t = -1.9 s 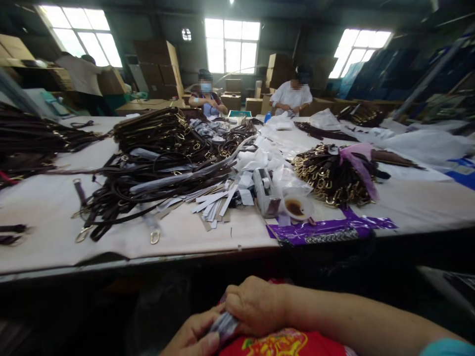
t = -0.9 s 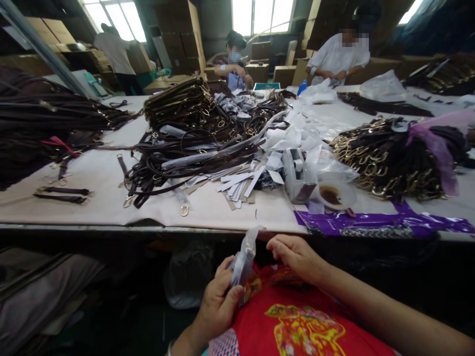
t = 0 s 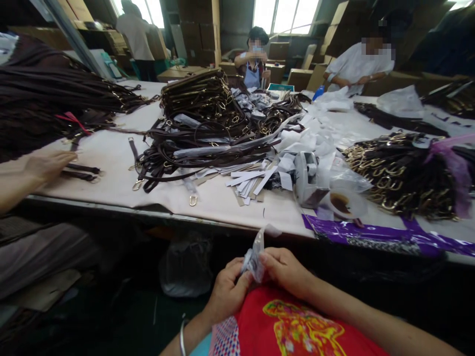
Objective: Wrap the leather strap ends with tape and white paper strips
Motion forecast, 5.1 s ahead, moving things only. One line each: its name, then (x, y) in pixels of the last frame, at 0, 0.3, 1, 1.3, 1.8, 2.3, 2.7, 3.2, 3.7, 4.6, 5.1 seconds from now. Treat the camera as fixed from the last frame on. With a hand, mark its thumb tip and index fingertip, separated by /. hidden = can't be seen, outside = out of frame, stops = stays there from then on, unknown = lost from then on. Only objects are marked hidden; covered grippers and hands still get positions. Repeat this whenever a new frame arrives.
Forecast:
coiled leather strap in translucent wrap: (253, 260) (254, 264) (257, 261) (255, 262) (262, 275) (258, 283) (258, 268) (261, 265) (244, 249) (243, 241) (257, 244)
white paper strip: hidden hidden hidden hidden hidden hidden (299, 202) (296, 202) (270, 248) (269, 261) (267, 259)
left hand: (254, 272)/(260, 273) (254, 275)/(260, 278) (255, 273)/(260, 276) (257, 273)/(257, 282) (266, 282)/(267, 293) (269, 298)/(276, 299) (256, 283)/(264, 285) (258, 282)/(265, 279) (239, 247)/(238, 251) (241, 243)/(238, 235) (260, 255)/(250, 238)
right hand: (257, 257)/(262, 274) (253, 277)/(261, 293) (255, 281)/(265, 295) (257, 277)/(262, 291) (262, 284)/(260, 277) (259, 285)/(265, 285) (299, 212)/(301, 214) (299, 213)/(303, 218) (292, 256)/(293, 259) (285, 270)/(286, 280) (273, 256)/(271, 265)

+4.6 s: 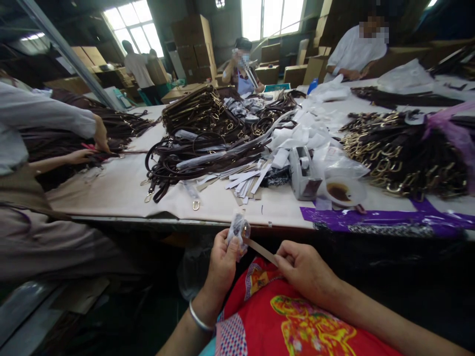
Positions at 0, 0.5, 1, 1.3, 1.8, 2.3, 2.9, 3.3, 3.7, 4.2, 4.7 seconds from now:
coiled leather strap in translucent wrap: (238, 235) (250, 237) (255, 246) (264, 281) (266, 280) (263, 278) (250, 256) (250, 249) (253, 250) (251, 250) (248, 249)
white paper strip: (263, 252) (260, 250) (266, 268) (265, 276) (266, 266) (264, 264) (267, 267) (262, 267) (268, 269) (268, 270) (276, 253)
left hand: (235, 237)/(234, 231) (251, 245)/(245, 233) (256, 253)/(254, 260) (273, 285)/(276, 292) (273, 281)/(271, 295) (272, 279)/(273, 290) (247, 253)/(249, 267) (251, 252)/(254, 263) (255, 252)/(256, 265) (252, 251)/(255, 262) (249, 251)/(254, 258)
right hand: (278, 259)/(279, 268) (264, 246)/(265, 255) (277, 284)/(257, 271) (265, 268)/(262, 276) (266, 258)/(261, 256) (267, 260)/(260, 258) (282, 274)/(282, 281) (267, 273)/(276, 280) (265, 269)/(268, 271) (267, 271)/(268, 275) (272, 246)/(269, 251)

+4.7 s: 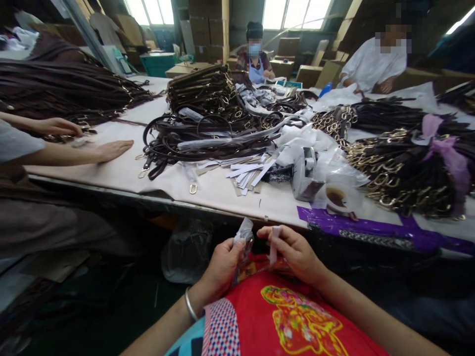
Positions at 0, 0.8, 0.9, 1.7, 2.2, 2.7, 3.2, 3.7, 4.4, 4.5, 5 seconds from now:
coiled leather strap in translucent wrap: (243, 238) (248, 236) (250, 237) (255, 240) (253, 259) (257, 271) (261, 269) (260, 270) (257, 263) (257, 260) (271, 252)
white paper strip: (273, 245) (256, 251) (256, 249) (256, 252) (256, 258) (262, 275) (264, 273) (264, 273) (257, 262) (257, 258) (265, 256)
left hand: (245, 240)/(248, 248) (248, 241)/(250, 243) (253, 244)/(250, 234) (258, 248)/(256, 252) (266, 269)/(262, 275) (261, 284)/(264, 282) (271, 278)/(267, 288) (268, 279)/(261, 289) (262, 267)/(258, 277) (263, 262)/(255, 272) (272, 259)/(261, 269)
right hand: (270, 238)/(265, 242) (257, 251)/(261, 257) (257, 248)/(262, 253) (259, 252)/(260, 258) (263, 261)/(259, 263) (261, 273)/(267, 270) (266, 266)/(267, 276) (268, 269)/(272, 277) (265, 272)/(266, 271) (266, 271)/(265, 270) (336, 176)/(329, 179)

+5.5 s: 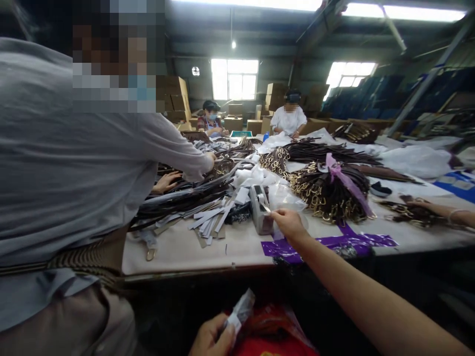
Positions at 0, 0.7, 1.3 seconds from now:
coiled leather strap in translucent wrap: (233, 306) (223, 302) (218, 293)
piece of clear tape: (266, 209) (244, 270) (226, 304)
right hand: (269, 214)/(270, 218) (249, 268)/(250, 274) (224, 308)/(238, 318)

